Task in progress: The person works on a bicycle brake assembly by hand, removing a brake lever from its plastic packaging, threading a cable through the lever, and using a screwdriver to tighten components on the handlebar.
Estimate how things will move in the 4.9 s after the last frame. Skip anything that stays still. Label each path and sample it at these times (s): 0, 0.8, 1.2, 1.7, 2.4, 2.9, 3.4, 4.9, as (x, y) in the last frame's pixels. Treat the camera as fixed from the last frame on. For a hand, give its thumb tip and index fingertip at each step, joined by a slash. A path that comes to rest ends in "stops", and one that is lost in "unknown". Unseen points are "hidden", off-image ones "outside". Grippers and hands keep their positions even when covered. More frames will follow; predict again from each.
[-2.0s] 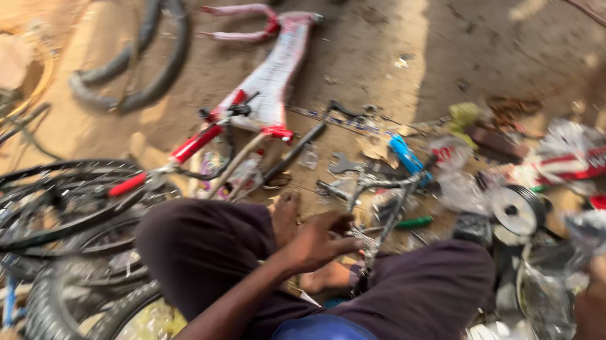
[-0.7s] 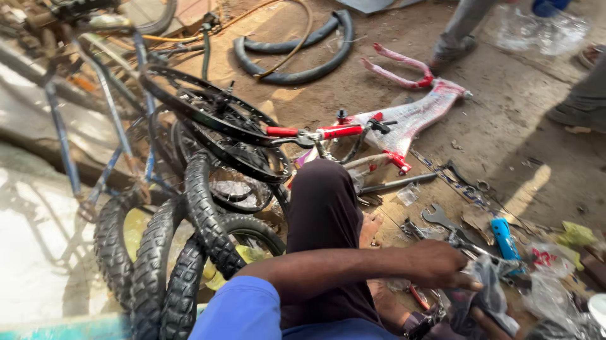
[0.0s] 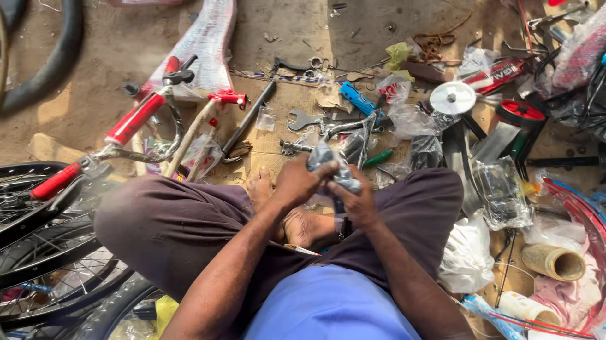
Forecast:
clear plastic bag with red 20" print: (331, 170) (331, 172) (327, 179) (311, 181) (331, 157) (356, 217) (377, 244) (361, 180)
left hand: (337, 167)/(319, 166) (320, 146)/(310, 146) (324, 154)/(315, 156) (316, 142)/(304, 148) (322, 154)/(311, 141) (348, 204)/(345, 184) (353, 240)/(346, 233) (346, 203)/(339, 163)
right hand: (333, 182)/(337, 171) (335, 161)/(329, 160) (334, 151)/(332, 160) (313, 160)/(317, 146) (332, 165)/(336, 165) (358, 193)/(357, 194) (365, 249)/(362, 234) (374, 167)/(366, 168)

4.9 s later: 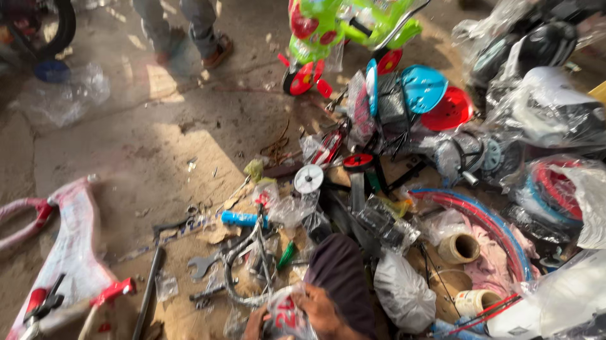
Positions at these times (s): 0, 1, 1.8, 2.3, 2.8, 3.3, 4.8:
clear plastic bag with red 20" print: (287, 316) (265, 311) (142, 301) (139, 287) stops
black brake lever: hidden hidden (306, 287) (367, 311) (362, 298) (329, 288) (291, 262)
black plastic-wrapped handlebar: (244, 260) (244, 260) (244, 260) (256, 292) (233, 291) (190, 310) outside
left hand: outside/(270, 309) outside/(249, 332) outside/(218, 333) (294, 332)/(287, 313) (245, 317)/(240, 316) (190, 329)/(184, 330) (253, 314)/(240, 303)
right hand: (294, 296)/(289, 300) (282, 297)/(280, 300) (299, 289)/(299, 282) (356, 303)/(362, 295) (375, 277)/(350, 281) (328, 271)/(321, 273) (289, 262)/(279, 268)

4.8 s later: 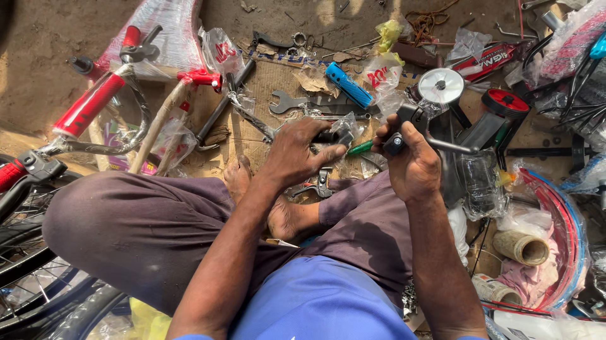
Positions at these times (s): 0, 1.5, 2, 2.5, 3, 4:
black brake lever: (412, 130) (258, 55) (260, 57) (276, 61) (291, 65) (288, 67)
green-handled screwdriver: (352, 151) (385, 145) (388, 171) (383, 171) (387, 167) (431, 167)
left hand: (342, 156)/(325, 135) (242, 86)/(253, 70) (239, 72)/(252, 62) (262, 76)/(271, 68) (277, 82)/(283, 76) (278, 78)/(280, 73)
right hand: (411, 129)/(391, 126) (413, 157)/(409, 142) (423, 220)/(428, 185) (410, 214)/(417, 187) (425, 200)/(426, 169) (440, 182)/(450, 156)

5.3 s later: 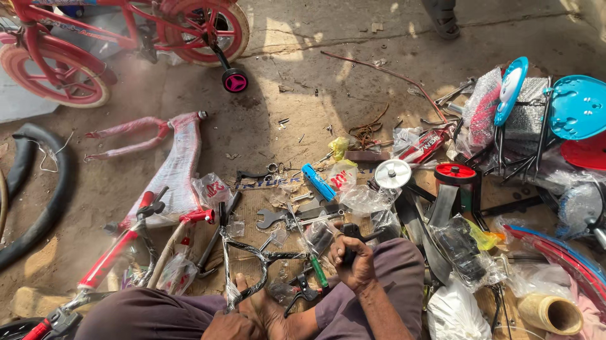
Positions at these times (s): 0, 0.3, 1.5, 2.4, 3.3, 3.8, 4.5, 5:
black brake lever: (352, 238) (348, 236) (304, 234) (307, 281) (309, 320) (301, 255) (289, 256) (272, 234)
black plastic-wrapped handlebar: (248, 257) (246, 256) (250, 270) (252, 277) (241, 276) (248, 291) (284, 291) (284, 291)
left hand: (243, 330)/(239, 330) outside (294, 270)/(287, 267) (298, 286)/(285, 286) (288, 294)/(275, 297) (292, 287)/(285, 284) (297, 291)/(274, 264) (260, 251)/(271, 241)
right hand: (347, 238)/(344, 244) (349, 231)/(333, 226) (294, 240)/(290, 245) (291, 291)/(289, 278) (305, 325)/(298, 312) (299, 240)/(292, 261) (291, 251)/(287, 237) (329, 287)/(338, 271)

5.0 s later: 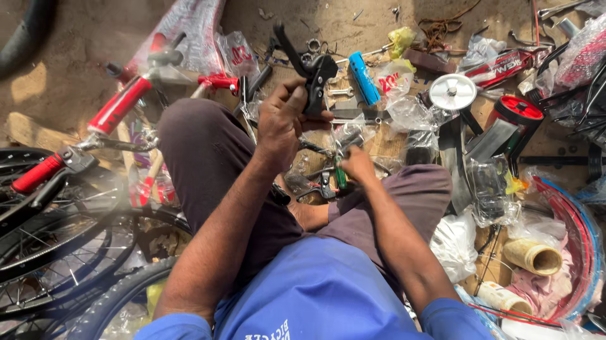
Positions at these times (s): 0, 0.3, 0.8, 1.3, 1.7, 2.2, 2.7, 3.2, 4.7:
black brake lever: (314, 76) (316, 75) (313, 77) (321, 81) (335, 107) (364, 154) (404, 167) (383, 139) (322, 165)
black plastic-wrapped handlebar: (301, 146) (301, 146) (301, 146) (301, 146) (301, 146) (301, 146) (293, 140) (281, 137) (257, 127)
green-handled screwdriver: (339, 168) (338, 146) (399, 179) (396, 188) (402, 174) (399, 114) (399, 114) (399, 114) hidden
left hand: (297, 91)/(309, 85) (300, 90)/(309, 89) (293, 89)/(303, 86) (306, 96)/(312, 91) (321, 105)/(323, 101) (353, 184)/(353, 161) (315, 152)/(317, 135) (318, 142)/(314, 140) (315, 159)/(307, 154)
right hand: (336, 161)/(348, 149) (339, 159)/(344, 152) (417, 216)/(426, 192) (414, 226)/(423, 202) (430, 197)/(431, 176) (371, 138)/(356, 140) (398, 159)/(385, 165) (372, 130)/(354, 131) (316, 173)/(315, 161)

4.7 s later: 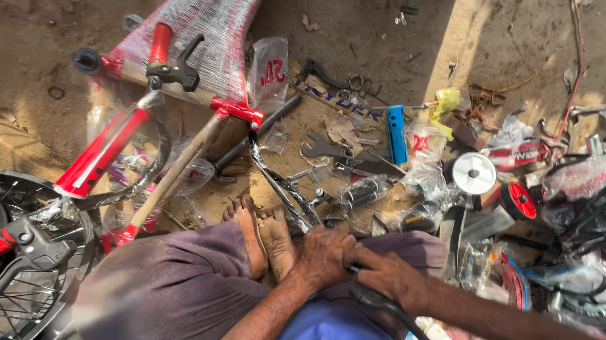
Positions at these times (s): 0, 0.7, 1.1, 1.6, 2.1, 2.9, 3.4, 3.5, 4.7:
black brake lever: (377, 297) (429, 202) (434, 241) (444, 253) (437, 263) (460, 308) (477, 298) (481, 302) (426, 268)
black plastic-wrapped handlebar: (298, 208) (326, 205) (362, 261) (357, 285) (378, 291) (429, 334) (433, 312) (431, 312) (385, 259)
red-handled pliers: hidden hidden hidden hidden (400, 265) (476, 308) outside outside (467, 290)
left hand: (355, 258)/(347, 251) (369, 211)/(378, 194) (424, 255)/(444, 219) (429, 263)/(445, 249) (435, 284)/(446, 238) outside/(463, 269) (479, 329)/(475, 269) (484, 330)/(479, 270) (426, 248)/(427, 223)
right hand: (368, 303)/(369, 289) (402, 218)/(408, 201) (338, 231)/(338, 223) (312, 248)/(313, 230) (409, 250)/(401, 238) (450, 335)/(451, 305) outside outside/(532, 339) (468, 291)/(461, 287)

